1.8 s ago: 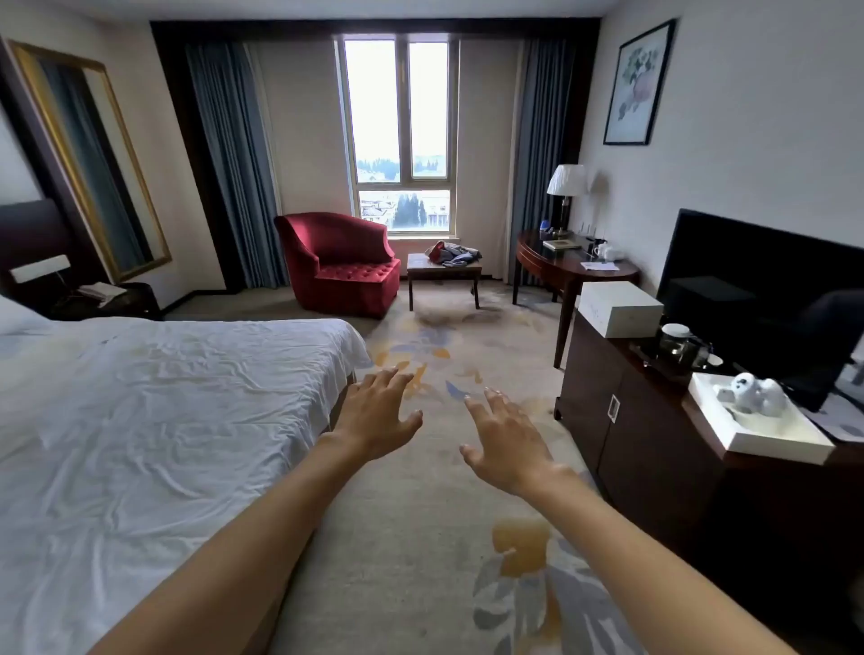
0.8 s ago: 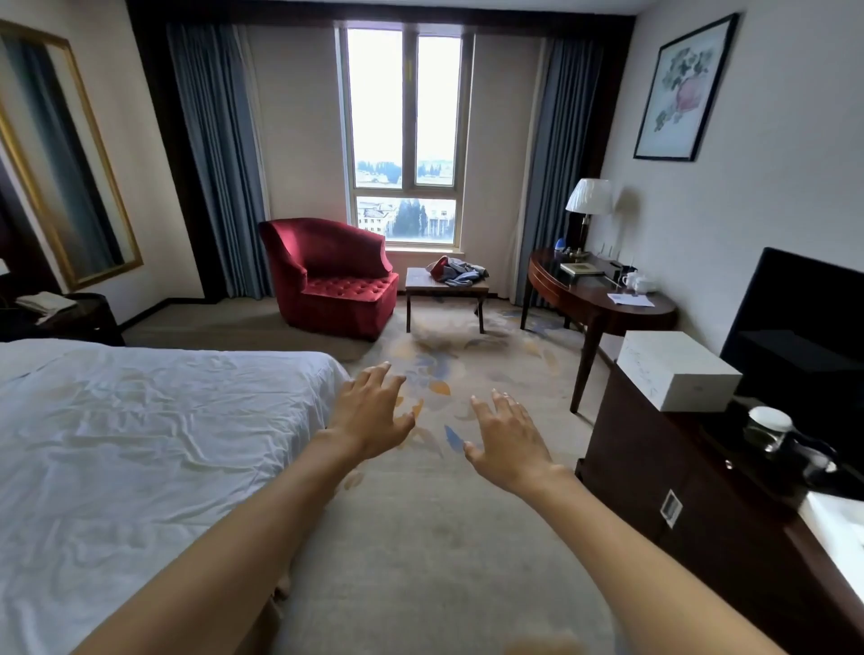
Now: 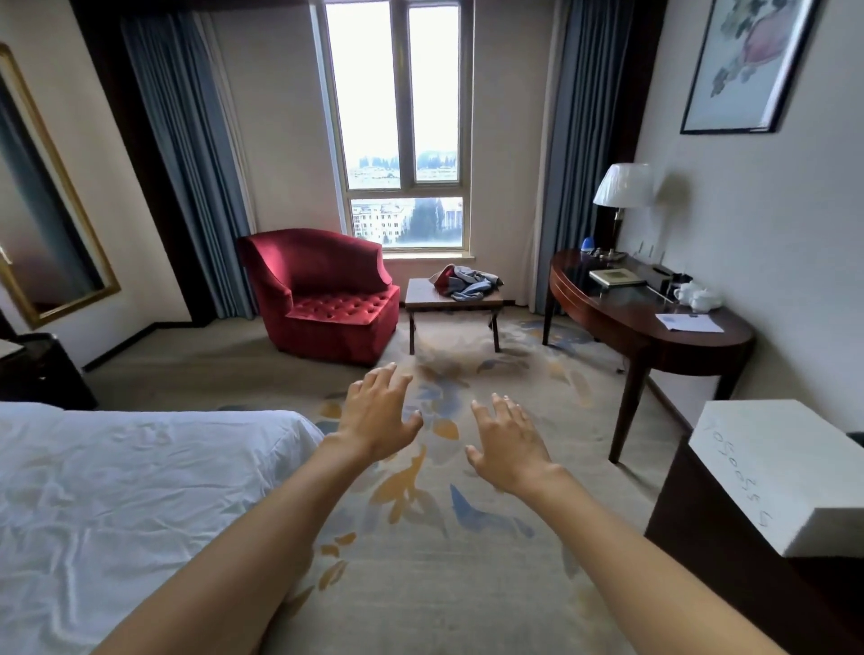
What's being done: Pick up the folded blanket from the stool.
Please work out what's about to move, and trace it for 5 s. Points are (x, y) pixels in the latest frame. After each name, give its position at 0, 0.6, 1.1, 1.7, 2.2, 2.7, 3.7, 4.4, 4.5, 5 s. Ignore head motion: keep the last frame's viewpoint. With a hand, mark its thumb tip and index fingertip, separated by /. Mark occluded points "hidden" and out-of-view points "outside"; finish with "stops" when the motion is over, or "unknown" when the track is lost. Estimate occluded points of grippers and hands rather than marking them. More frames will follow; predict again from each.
left hand: (419, 412)/(406, 373) (452, 303)/(445, 283) (467, 266)/(460, 250) (461, 245)/(456, 232) (455, 236)/(450, 226) (457, 225)/(453, 218) (465, 213)/(463, 208) (458, 220)/(455, 216) (457, 221)/(453, 217) (453, 230)/(449, 227)
right hand: (464, 444)/(475, 396) (480, 321)/(485, 296) (487, 279)/(491, 261) (477, 259)/(479, 244) (469, 247)/(469, 235) (470, 236)/(469, 226) (474, 223)/(473, 216) (469, 224)/(468, 218) (468, 225)/(467, 220) (462, 233)/(462, 229)

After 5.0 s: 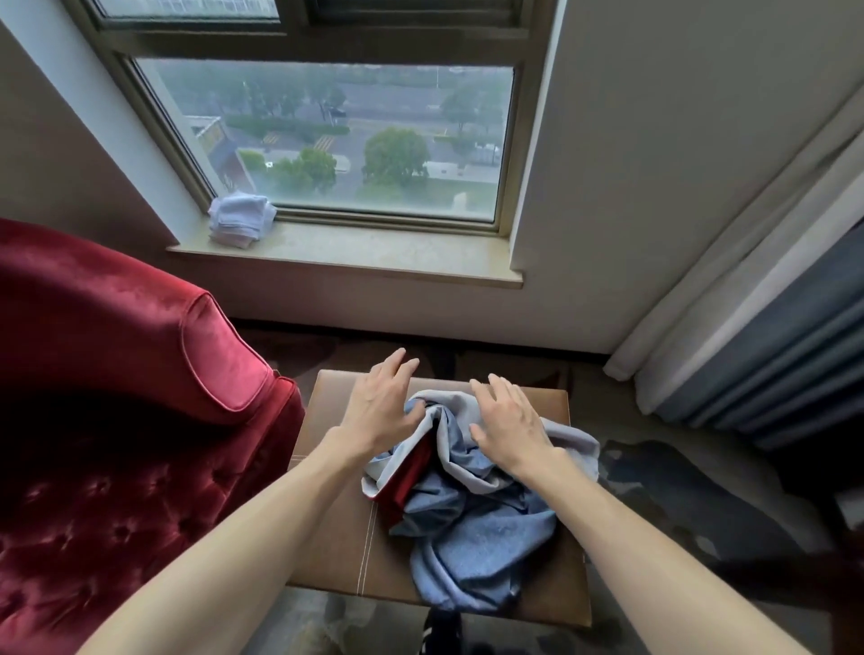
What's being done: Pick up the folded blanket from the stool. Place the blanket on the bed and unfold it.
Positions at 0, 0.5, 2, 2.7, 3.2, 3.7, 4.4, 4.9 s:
blue, grey and red blanket: (466, 489) (466, 489) (457, 494) (446, 448) (320, 425) outside hidden hidden
left hand: (422, 402)/(412, 358) (436, 436)/(423, 397) (425, 462)/(429, 438) (398, 427)/(403, 400) (253, 434)/(256, 394) outside unknown
right hand: (471, 423)/(475, 378) (473, 442)/(486, 399) (476, 468)/(467, 457) (469, 415)/(464, 403) (346, 375)/(335, 364) outside unknown

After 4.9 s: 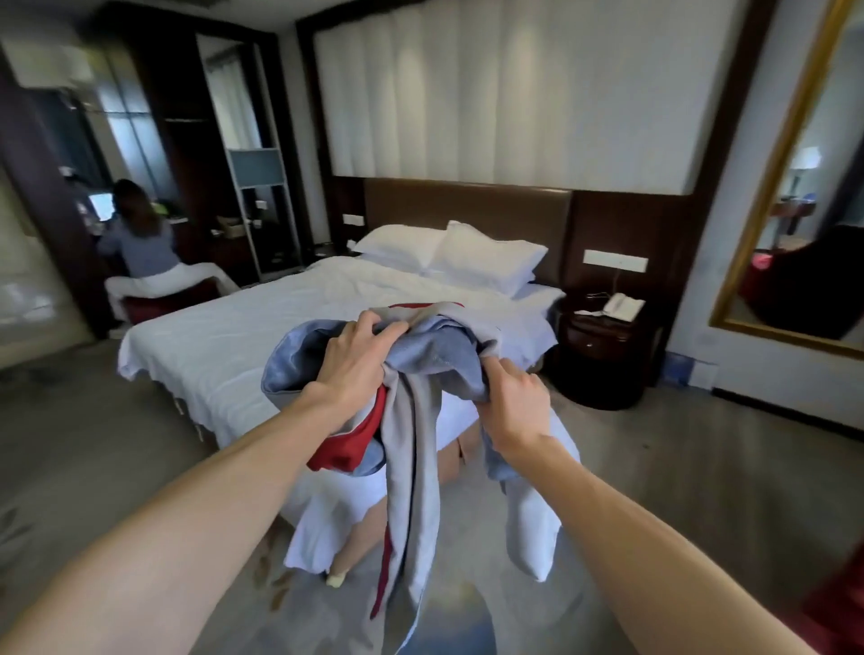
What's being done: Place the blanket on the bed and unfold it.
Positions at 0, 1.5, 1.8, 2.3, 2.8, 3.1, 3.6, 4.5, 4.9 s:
blue, grey and red blanket: (419, 392) (229, 314) (218, 307) (190, 293) (209, 280) (228, 269) (258, 293) (281, 331) (292, 327)
left hand: (375, 366)/(400, 324) (192, 275)/(203, 253) (182, 270)/(192, 250) (162, 256)/(170, 241) (188, 250)/(197, 237) (212, 240)/(221, 228) (253, 273)/(264, 266) (277, 323)/(289, 315) (292, 332)/(306, 321)
right hand: (495, 406)/(491, 388) (255, 289)/(254, 283) (240, 282)/(239, 276) (209, 275)/(208, 269) (226, 268)/(226, 263) (244, 258)/(245, 254) (272, 283)/(274, 280) (299, 325)/(302, 322) (314, 330)/(318, 327)

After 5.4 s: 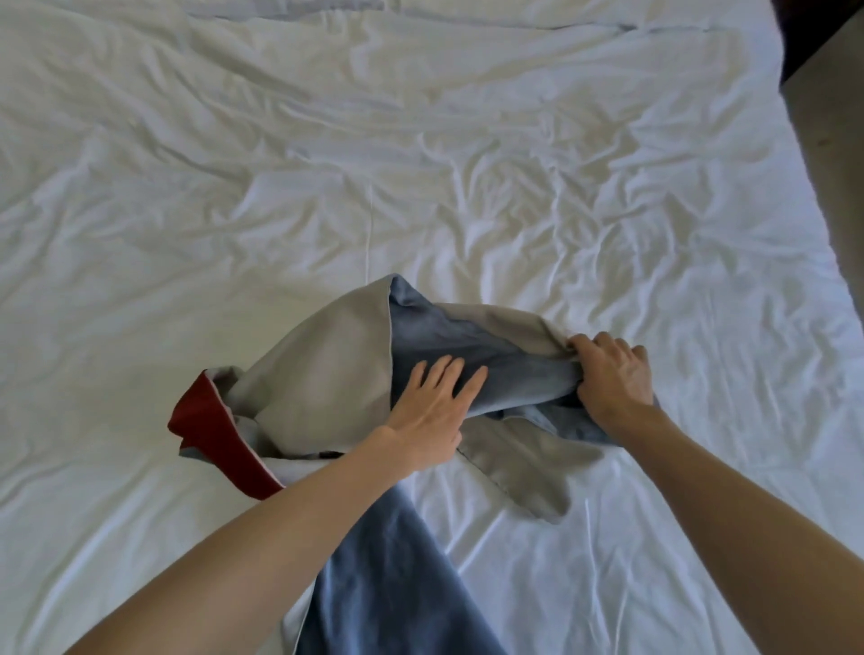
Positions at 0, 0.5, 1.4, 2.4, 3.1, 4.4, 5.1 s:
blue, grey and red blanket: (385, 398) (375, 400) (380, 446) (327, 481) (285, 496) (143, 492) outside
left hand: (455, 420)/(480, 362) (432, 425)/(448, 383) (403, 606)/(413, 549) outside/(272, 617) outside/(181, 651) outside outside
right hand: (588, 369)/(576, 346) (528, 407)/(538, 365) (489, 600)/(479, 562) outside outside outside outside

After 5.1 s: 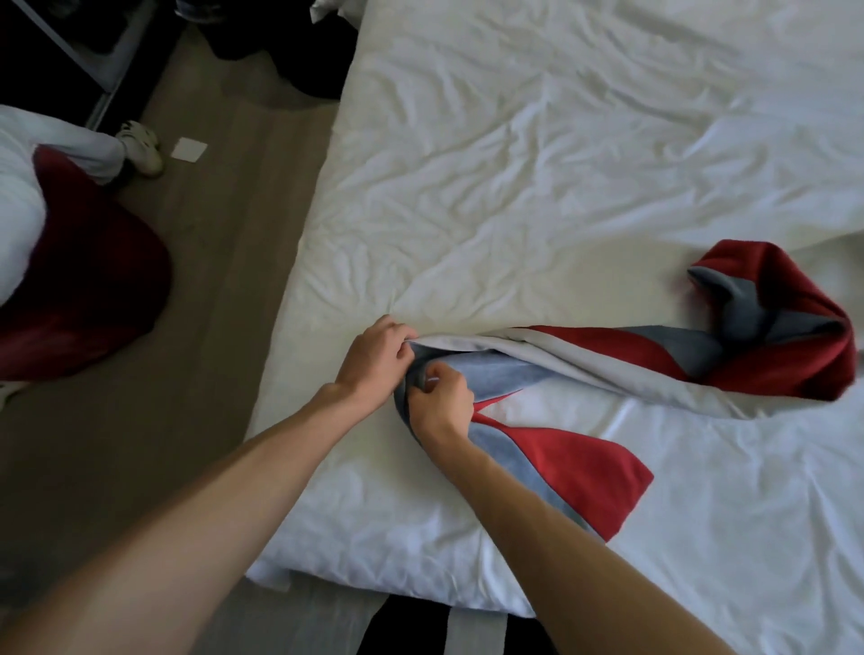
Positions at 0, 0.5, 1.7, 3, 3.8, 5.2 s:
blue, grey and red blanket: (661, 365) (518, 357) (407, 340) (545, 301) (493, 273) (494, 258)
left hand: (400, 343)/(410, 336) (290, 330)/(305, 323) (212, 308)/(224, 304) (458, 336)/(453, 319) (454, 305)/(449, 287) (448, 171)/(444, 181)
right hand: (424, 394)/(422, 391) (305, 376)/(302, 372) (202, 351)/(206, 349) (540, 367)/(530, 349) (520, 264)/(516, 253) (558, 182)/(553, 192)

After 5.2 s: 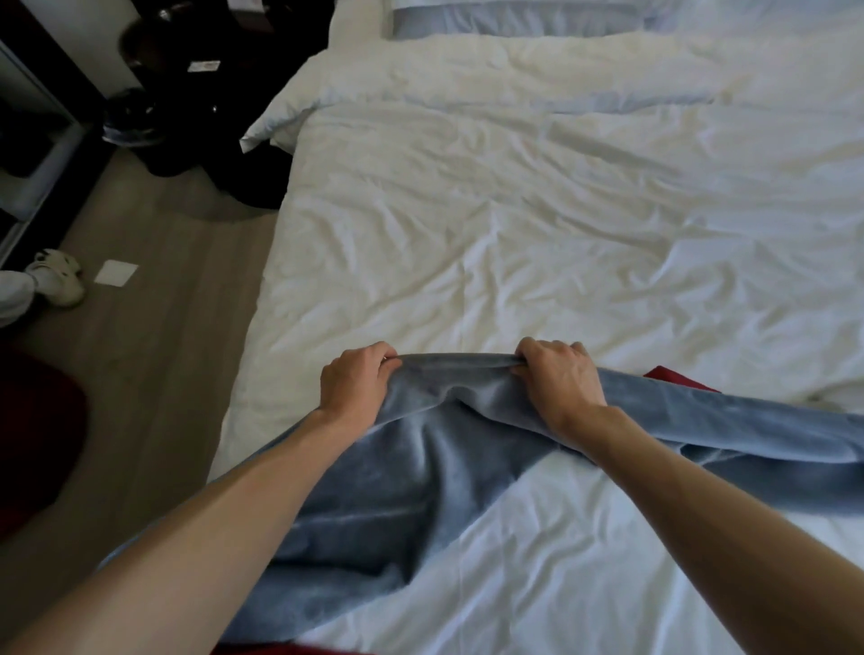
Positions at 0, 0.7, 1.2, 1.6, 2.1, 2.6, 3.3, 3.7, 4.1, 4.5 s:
blue, grey and red blanket: (466, 439) (462, 387) (464, 396) (500, 386) (509, 397) (485, 387) (536, 465) (556, 545) (586, 589) (601, 597)
left hand: (397, 353)/(394, 360) (401, 316)/(397, 322) (421, 338)/(420, 332) (453, 418)/(450, 411) (443, 478)/(444, 469) (444, 436)/(432, 445) (475, 566)/(475, 515) outside/(485, 623) outside outside
right hand: (530, 356)/(526, 366) (505, 307)/(501, 307) (487, 335)/(486, 335) (531, 439)/(527, 435) (548, 513)/(526, 461) (529, 462)/(518, 460) (593, 597)/(580, 593) outside outside outside

